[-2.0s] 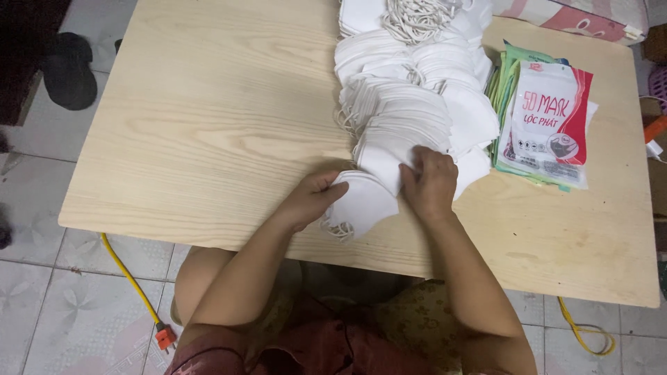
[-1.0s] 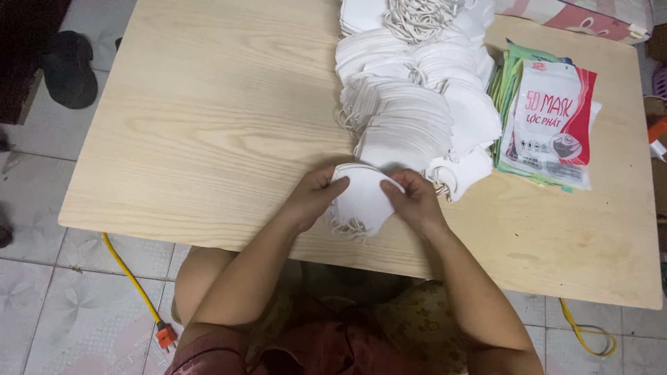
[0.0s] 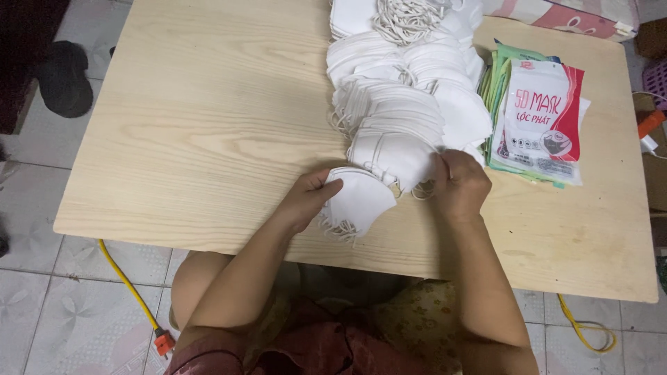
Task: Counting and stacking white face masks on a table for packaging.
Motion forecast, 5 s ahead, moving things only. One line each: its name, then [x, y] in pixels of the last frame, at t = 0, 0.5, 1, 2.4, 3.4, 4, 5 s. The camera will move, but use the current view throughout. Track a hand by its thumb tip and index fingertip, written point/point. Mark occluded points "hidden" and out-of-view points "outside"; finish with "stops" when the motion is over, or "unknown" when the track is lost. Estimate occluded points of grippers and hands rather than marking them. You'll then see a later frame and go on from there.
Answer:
stack of white face masks: [357, 201] [344, 198] [358, 203] [362, 204] [363, 207] [349, 209] [360, 207]
white face mask: [404, 159] [382, 196] [363, 200] hidden hidden hidden hidden
white face mask: hidden hidden hidden [380, 157] [380, 159] [382, 190] [364, 205]
right hand: [437, 154]/[442, 157] [410, 183]/[411, 176] [403, 173]/[409, 165] [443, 154]/[446, 150] [411, 157]/[419, 156] [417, 182]/[420, 177] [431, 156]/[436, 153]

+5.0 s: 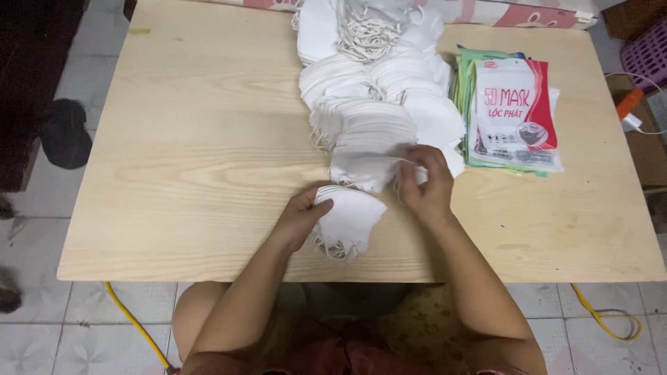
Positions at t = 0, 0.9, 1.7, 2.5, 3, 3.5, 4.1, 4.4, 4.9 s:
stack of white face masks: [347, 219] [331, 226] [334, 207] [341, 209] [340, 214] [347, 214] [328, 227] stops
left hand: [333, 202]/[336, 190] [316, 186]/[328, 183] [292, 186]/[309, 178] [304, 191]/[319, 176] [338, 206]/[338, 199] [334, 204]/[325, 179] [303, 188]/[317, 196] [296, 181]/[315, 191] [296, 179]/[313, 200]
right hand: [405, 161]/[409, 157] [363, 219]/[346, 199] [334, 220]/[342, 189] [335, 222]/[338, 207] [367, 194]/[351, 182] [354, 216]/[359, 209] [324, 243]/[325, 217] [347, 238]/[340, 219] [348, 235]/[336, 222]

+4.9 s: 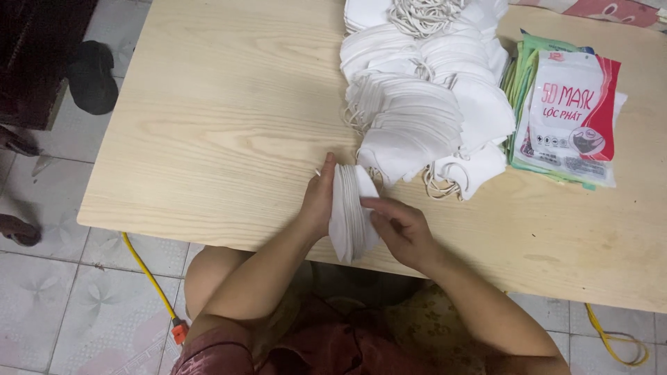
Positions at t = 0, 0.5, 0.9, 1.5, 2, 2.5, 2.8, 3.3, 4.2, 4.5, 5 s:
stack of white face masks: [351, 211] [351, 211] [351, 211] [352, 212] [353, 211] [354, 211] [355, 211] [356, 213] [357, 213] [357, 212] [376, 196]
left hand: [327, 154]/[341, 177] [331, 154]/[345, 176] [331, 155]/[344, 179] [331, 155]/[344, 176] [332, 155]/[345, 175] [334, 155]/[345, 176] [334, 156]/[344, 176] [333, 153]/[345, 176] [335, 155]/[345, 178] [336, 154]/[346, 178] [351, 167]/[321, 129]
right hand: [375, 219]/[364, 204] [378, 218]/[367, 199] [370, 226]/[367, 202] [364, 229]/[365, 202] [367, 222]/[365, 196] [365, 225]/[364, 199] [365, 226]/[365, 198] [363, 225]/[364, 196] [379, 214]/[374, 189] [365, 225]/[365, 194] [390, 200]/[399, 164]

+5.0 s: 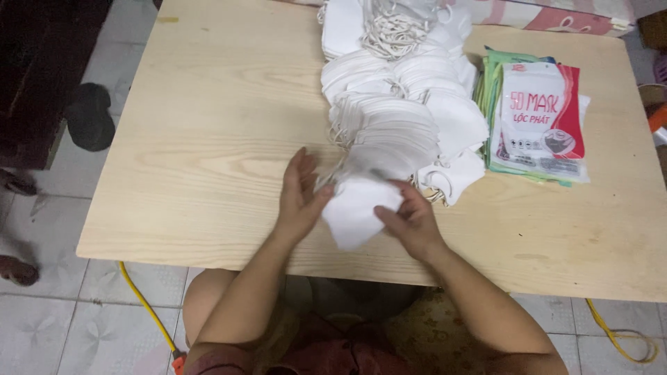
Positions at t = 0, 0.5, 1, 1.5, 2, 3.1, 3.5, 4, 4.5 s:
stack of white face masks: [359, 208] [360, 201] [359, 204] [259, 149] [164, 149] [348, 217] [374, 194] [330, 203] [324, 195]
red and white 5D mask bag: [541, 110] [541, 110] [541, 110] [535, 111] [476, 125] [251, 210] [260, 202] [268, 201] [265, 182]
left hand: [332, 182]/[303, 150] [356, 211]/[359, 192] [345, 213]/[354, 194] [286, 172]/[280, 160] [203, 166]/[191, 146] [326, 231]/[326, 192] [318, 220]/[302, 195] [307, 198]/[307, 184] [294, 184]/[297, 192]
right hand: [372, 211]/[378, 176] [368, 216]/[375, 176] [390, 215]/[380, 171] [496, 162]/[511, 137] [482, 112]/[487, 89] [353, 218]/[362, 190] [379, 195]/[386, 168] [332, 206]/[334, 184] [334, 203]/[330, 182]

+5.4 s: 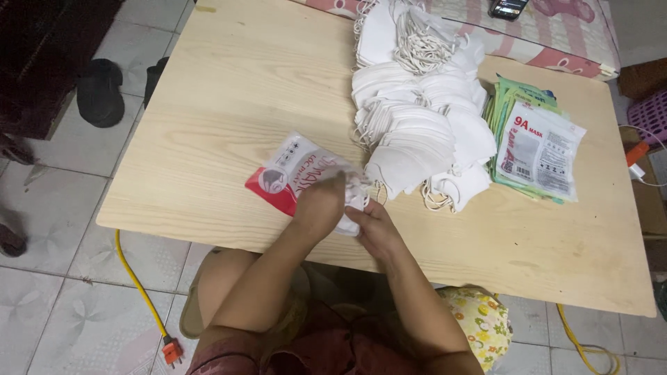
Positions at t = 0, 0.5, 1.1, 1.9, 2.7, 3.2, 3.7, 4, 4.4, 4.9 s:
red and white 5D mask bag: [302, 179] [322, 188] [351, 227] [340, 199] [270, 118] [234, 109] [229, 114] stops
white face mask: hidden hidden hidden hidden hidden hidden hidden [378, 165] [365, 171] [355, 191]
left hand: [341, 191]/[342, 178] [365, 218]/[370, 202] [353, 214]/[342, 204] [320, 162]/[322, 164] [226, 135]/[160, 114] [156, 136]/[105, 128] [224, 138]/[194, 120] [285, 150]/[271, 130] [327, 168]/[324, 152] [334, 168]/[347, 165]
right hand: [343, 207]/[341, 198] [365, 190]/[363, 185] [410, 173]/[408, 174] [363, 189]/[364, 184] [293, 145]/[298, 137] [248, 118]/[277, 109] [348, 167]/[349, 160] [385, 169]/[397, 150] [379, 169]/[383, 165] [404, 151]/[415, 138]

